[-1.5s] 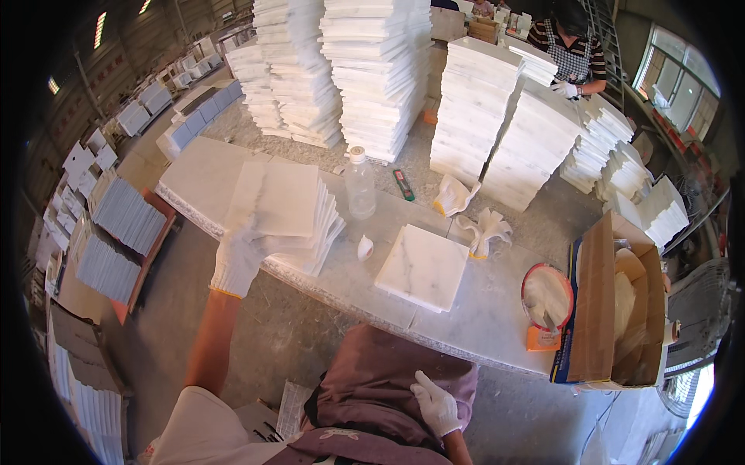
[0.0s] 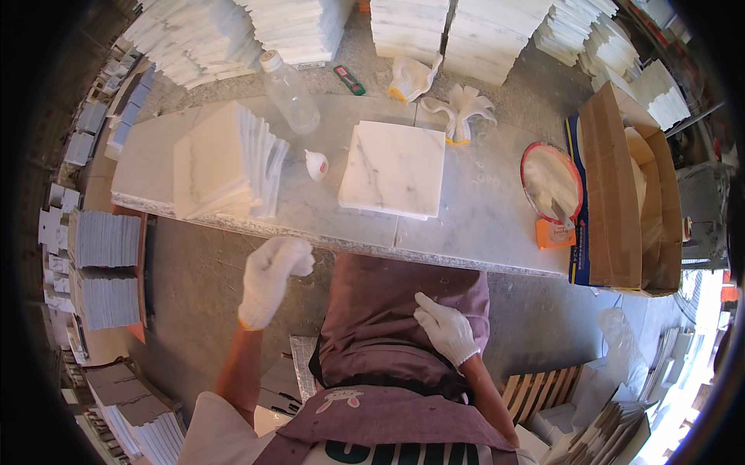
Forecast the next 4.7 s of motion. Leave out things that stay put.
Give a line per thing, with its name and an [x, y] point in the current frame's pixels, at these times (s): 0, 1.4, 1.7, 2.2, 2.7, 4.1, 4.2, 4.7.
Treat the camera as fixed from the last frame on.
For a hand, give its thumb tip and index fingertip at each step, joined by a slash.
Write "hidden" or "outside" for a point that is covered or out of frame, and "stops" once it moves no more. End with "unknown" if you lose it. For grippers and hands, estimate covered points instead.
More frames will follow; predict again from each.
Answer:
square white marble tile with gray veins: [393, 169] [391, 170] [395, 194] [401, 207] [458, 225] [481, 225] stops
left hand: [292, 243]/[301, 243] [407, 155]/[394, 123] [401, 174]/[377, 144] [386, 210]/[367, 168] [458, 193]/[451, 165] [476, 188]/[473, 189] stops
right hand: [420, 315]/[421, 297] [395, 311]/[393, 286] [389, 265]/[375, 251] [433, 246]/[423, 232] [492, 255]/[495, 233] [569, 222]/[571, 213] [568, 219]/[570, 211] [563, 215]/[561, 206]

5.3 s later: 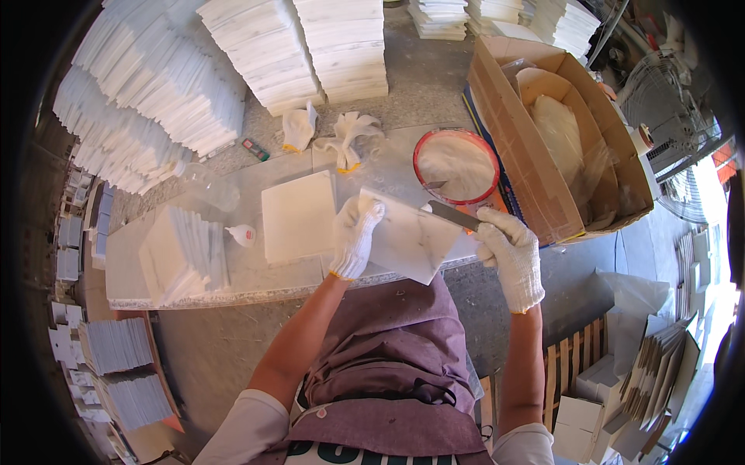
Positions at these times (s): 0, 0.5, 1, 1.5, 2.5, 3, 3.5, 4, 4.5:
flat metal scraper blade: [454, 215] [450, 217] [446, 218] [444, 218] [434, 213] [411, 208] [411, 211] [471, 175] hidden
left hand: [379, 206]/[378, 207] [378, 206]/[378, 206] [377, 206]/[378, 208] [377, 205]/[378, 208] [373, 207]/[376, 213] [371, 208]/[375, 216] [371, 211]/[374, 217] [373, 211]/[378, 218] [389, 216]/[391, 216]
right hand: [486, 226]/[481, 215] [480, 231]/[477, 216] [477, 232]/[477, 218] [473, 230]/[474, 216] [469, 209]/[457, 204] [447, 202]/[437, 199] [447, 206]/[439, 200] [490, 184]/[491, 171] [404, 241]/[411, 202]

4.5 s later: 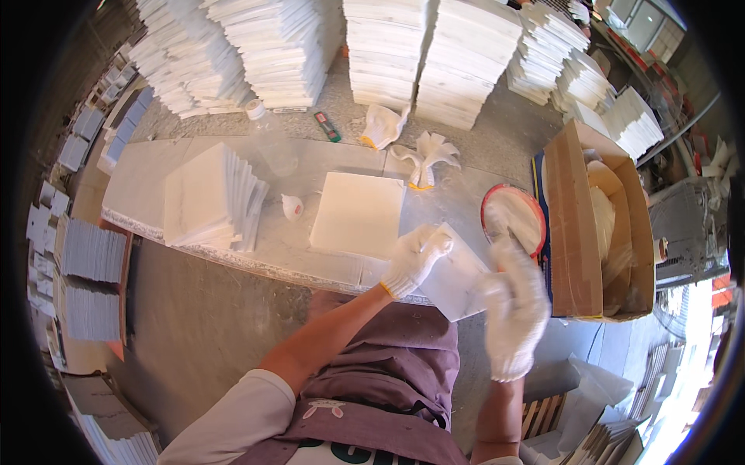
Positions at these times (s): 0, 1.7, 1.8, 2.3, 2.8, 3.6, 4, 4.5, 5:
small white glue bottle with nozzle: [291, 207] [548, 292] [543, 289] [522, 285] [519, 284] stops
right hand: [479, 278]/[495, 247] [559, 303]/[560, 277] [555, 297]/[553, 272] [530, 285]/[525, 261] [519, 284]/[520, 260] stops

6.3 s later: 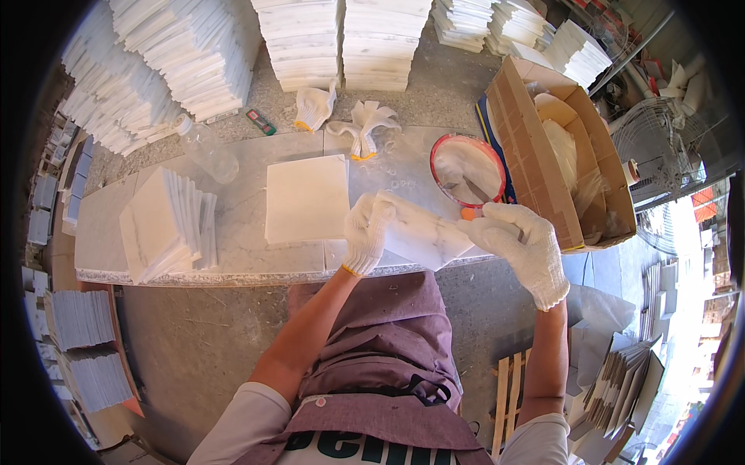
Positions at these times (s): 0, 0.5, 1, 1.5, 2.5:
small white glue bottle with nozzle: [487, 234] [494, 231] [321, 268] [236, 228] [238, 229]
right hand: [487, 232]/[488, 212] [495, 230]/[499, 198] [316, 293]/[300, 263] [235, 233]/[238, 224] [484, 280]/[502, 258]

